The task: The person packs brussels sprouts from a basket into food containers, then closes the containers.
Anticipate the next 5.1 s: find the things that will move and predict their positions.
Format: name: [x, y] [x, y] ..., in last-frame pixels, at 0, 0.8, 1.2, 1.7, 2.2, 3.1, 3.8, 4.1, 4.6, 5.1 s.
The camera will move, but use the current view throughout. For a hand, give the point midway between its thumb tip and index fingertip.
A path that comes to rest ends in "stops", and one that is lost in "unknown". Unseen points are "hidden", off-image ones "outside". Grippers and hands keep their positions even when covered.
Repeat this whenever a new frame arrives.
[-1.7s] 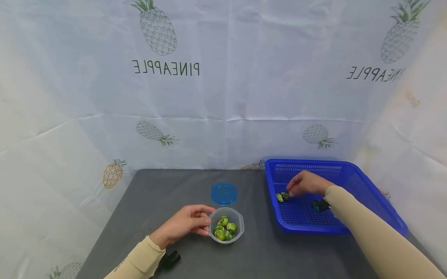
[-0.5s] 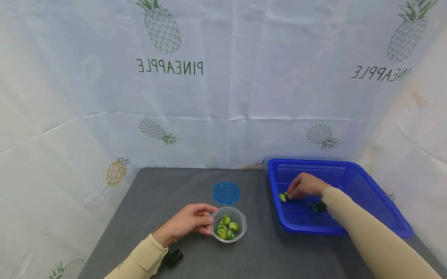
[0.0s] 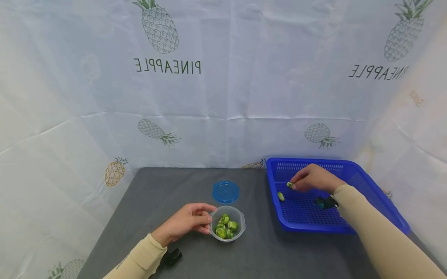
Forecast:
pale green brussels sprout: [290, 185] [248, 189] [230, 207] [231, 222] [231, 223] [234, 226] stops
right hand: [293, 189] [251, 192] [232, 211] [230, 226] [231, 228] [260, 202] [286, 188] [284, 193] [281, 195] [280, 196]

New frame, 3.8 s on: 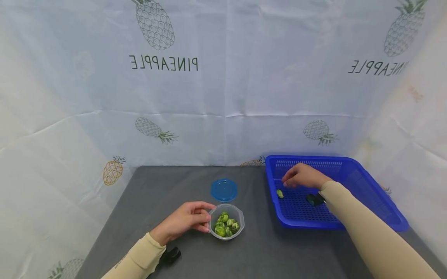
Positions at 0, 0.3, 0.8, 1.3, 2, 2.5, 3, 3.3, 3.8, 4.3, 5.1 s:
green brussels sprout: [279, 194] [279, 194] [280, 194] [279, 194] [280, 193] [283, 187] [283, 175] [266, 179] [229, 198] [223, 211] [221, 215]
right hand: [285, 186] [283, 190] [280, 193] [279, 194] [279, 194] [283, 186] [284, 174] [267, 178] [230, 199] [222, 213] [226, 209]

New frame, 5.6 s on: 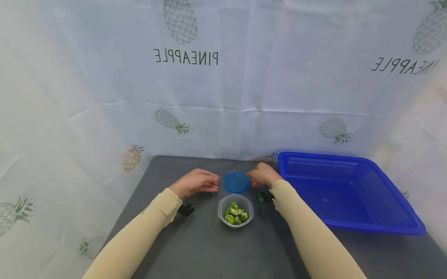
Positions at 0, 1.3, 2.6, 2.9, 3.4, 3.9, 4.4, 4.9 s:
blue plastic container lid: [237, 182] [232, 176] [235, 208] stops
left hand: [217, 182] [219, 174] [221, 204] stops
right hand: [250, 177] [248, 177] [248, 205] [247, 205] [249, 204] [248, 205] stops

